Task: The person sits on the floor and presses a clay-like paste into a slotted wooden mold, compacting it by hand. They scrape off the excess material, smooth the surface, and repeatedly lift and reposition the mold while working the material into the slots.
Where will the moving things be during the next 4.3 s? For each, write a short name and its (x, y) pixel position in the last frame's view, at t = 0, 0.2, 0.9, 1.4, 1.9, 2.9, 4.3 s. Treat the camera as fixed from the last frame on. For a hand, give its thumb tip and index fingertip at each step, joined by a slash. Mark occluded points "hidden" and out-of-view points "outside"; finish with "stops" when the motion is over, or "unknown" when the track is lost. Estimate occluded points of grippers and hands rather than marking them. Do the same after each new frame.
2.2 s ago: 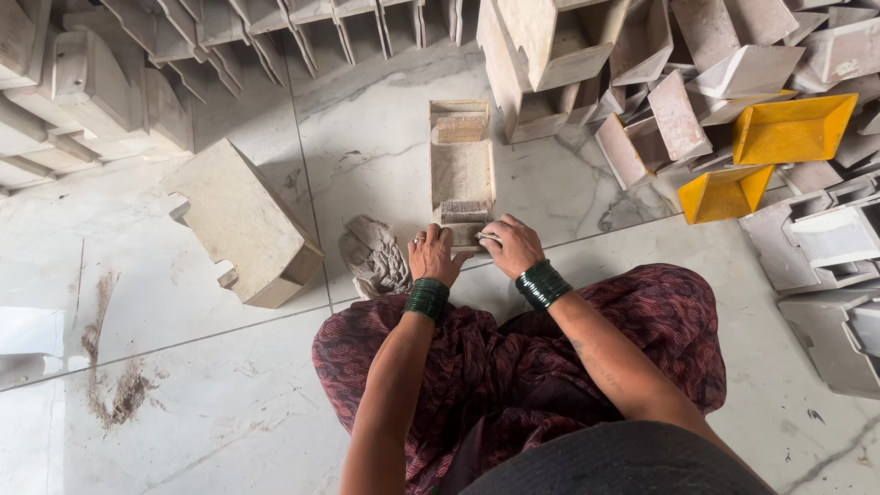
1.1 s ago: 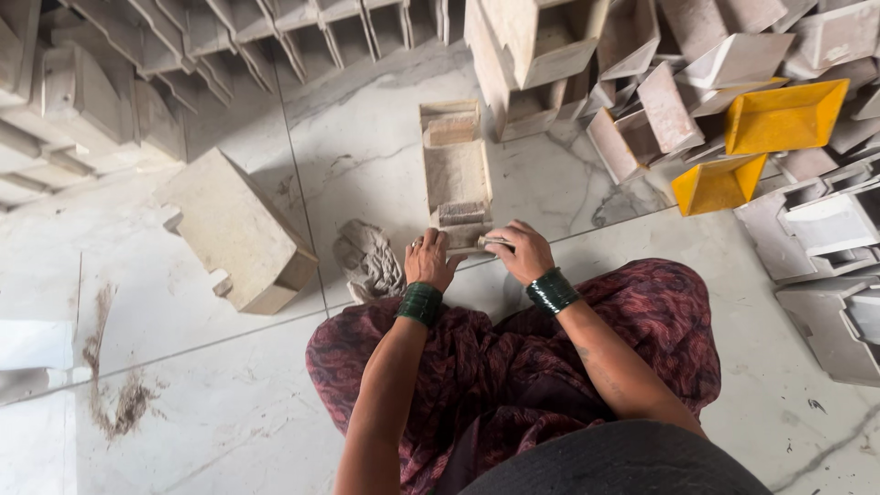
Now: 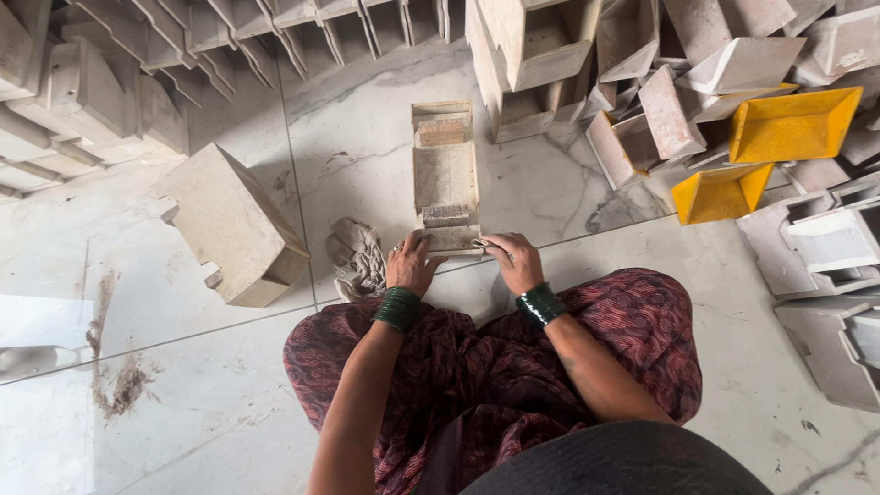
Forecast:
rectangular beige wooden mold: (445, 179) (446, 178) (456, 176) (456, 175) (456, 173) (458, 170) (463, 169)
small flat gray scraper: (488, 243) (484, 227) (485, 237) (491, 224) (496, 224) (489, 221) (499, 214)
left hand: (444, 259)/(429, 238) (444, 258)/(429, 239) (458, 256)/(443, 236) (459, 255)/(445, 235) (457, 253)/(448, 234) (464, 249)/(453, 230) (468, 246)/(458, 229)
right hand: (485, 240)/(481, 227) (487, 232)/(483, 221) (492, 235)/(481, 228) (503, 229)/(491, 219) (504, 223)/(492, 219) (499, 220)/(485, 217) (503, 210)/(493, 210)

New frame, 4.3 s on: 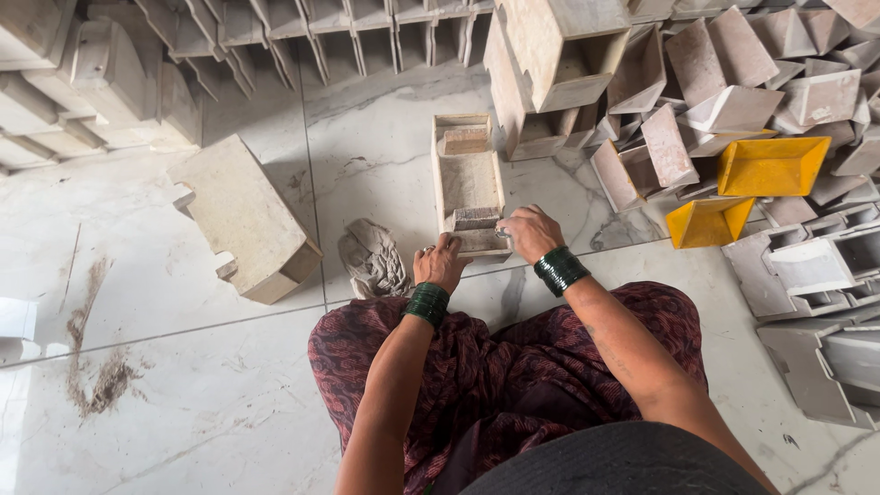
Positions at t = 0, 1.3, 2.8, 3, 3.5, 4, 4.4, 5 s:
small flat gray scraper: (503, 230) (495, 238) (490, 246) (493, 243) (496, 239) (501, 240) (510, 251) (521, 261)
left hand: (470, 260)/(460, 243) (463, 265)/(453, 244) (465, 264)/(452, 246) (465, 264)/(454, 244) (465, 265)/(453, 244) (464, 266)/(452, 244) (464, 266)/(452, 245) (491, 286)/(490, 251)
right hand: (508, 226)/(498, 226) (502, 235)/(491, 234) (499, 245)/(489, 243) (503, 242)/(491, 242) (505, 237)/(494, 238) (504, 236)/(499, 233) (509, 254)/(509, 237) (515, 262)/(517, 237)

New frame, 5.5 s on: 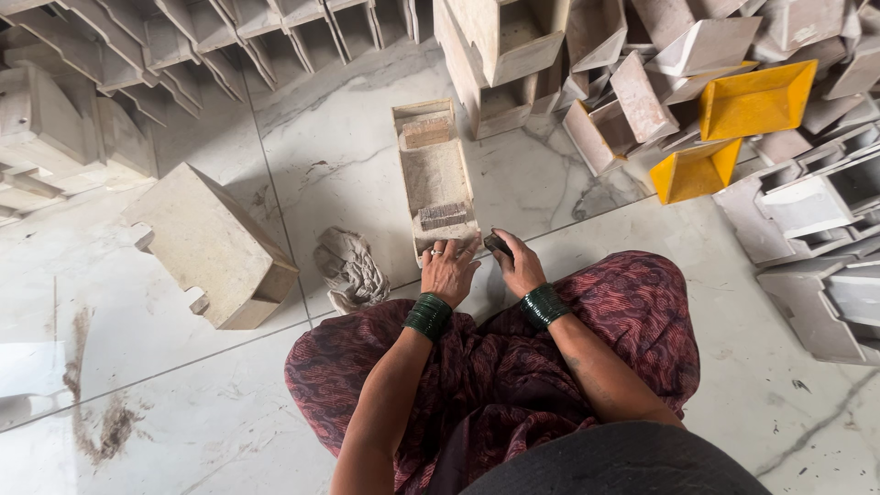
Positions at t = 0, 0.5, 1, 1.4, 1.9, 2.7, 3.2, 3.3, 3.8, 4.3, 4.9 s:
rectangular beige wooden mold: (435, 179) (433, 179) (439, 175) (443, 174) (447, 177) (449, 176) (458, 177) stops
small flat gray scraper: (498, 245) (495, 244) (498, 237) (461, 244) (474, 240) (452, 249) (485, 251) (486, 255) (474, 258) (466, 251) (467, 243)
left hand: (478, 265)/(478, 236) (471, 268)/(472, 237) (454, 251)/(423, 218) (451, 256)/(417, 214) (462, 257)/(427, 216) (459, 256)/(434, 213) (465, 267)/(454, 220) (467, 268)/(454, 221) (479, 265)/(459, 227) (476, 261)/(464, 230) (472, 258)/(461, 227)
right hand: (493, 250)/(492, 224) (487, 247)/(488, 223) (497, 241)/(496, 222) (455, 239)/(445, 234) (468, 237)/(460, 238) (459, 246)/(448, 242) (480, 252)/(484, 238) (483, 257)/(483, 242) (472, 264)/(466, 254) (468, 253)/(461, 244) (464, 242)/(460, 233)

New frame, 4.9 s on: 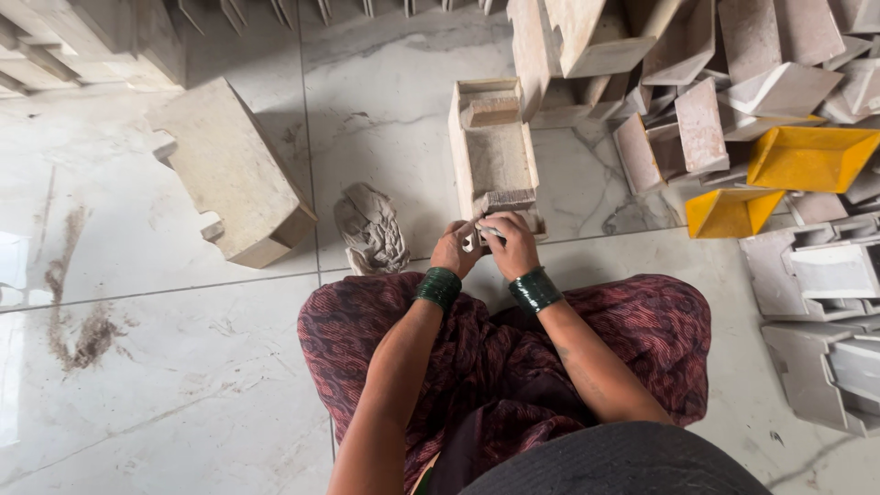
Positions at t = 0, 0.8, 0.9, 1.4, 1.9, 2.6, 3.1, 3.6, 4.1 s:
small flat gray scraper: (488, 231) (482, 229) (483, 225) (517, 218) (489, 235) (504, 234) (480, 227) stops
right hand: (486, 230)/(484, 219) (484, 223)/(477, 213) (480, 220)/(477, 210) (515, 224)/(516, 200) (492, 241)/(487, 230) (500, 240)/(502, 222) (481, 225)/(479, 215) stops

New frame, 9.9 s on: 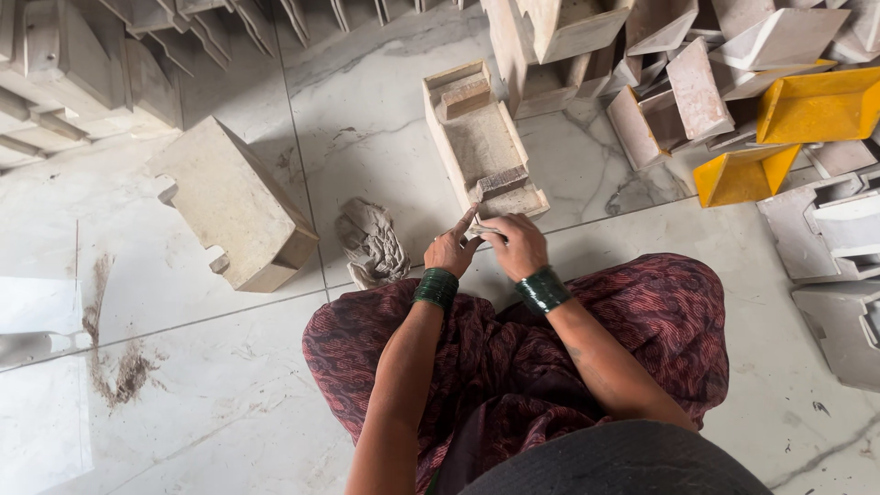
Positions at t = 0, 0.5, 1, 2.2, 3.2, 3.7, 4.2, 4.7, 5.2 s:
small flat gray scraper: (484, 231) (487, 229) (483, 230) (479, 221) (478, 215) (485, 214) (495, 216) (504, 209) (520, 209)
left hand: (482, 241)/(474, 204) (486, 241)/(477, 205) (483, 241)/(476, 203) (479, 233)/(468, 199) (478, 237)/(471, 205) (486, 233)/(473, 207) (493, 233)/(477, 202) stops
right hand: (482, 229)/(483, 222) (486, 229)/(486, 220) (484, 230)/(484, 221) (477, 218)/(478, 209) (482, 220)/(485, 213) (484, 215)/(486, 205) (492, 216)/(492, 209) (501, 208)/(500, 200) (522, 212)/(506, 208)

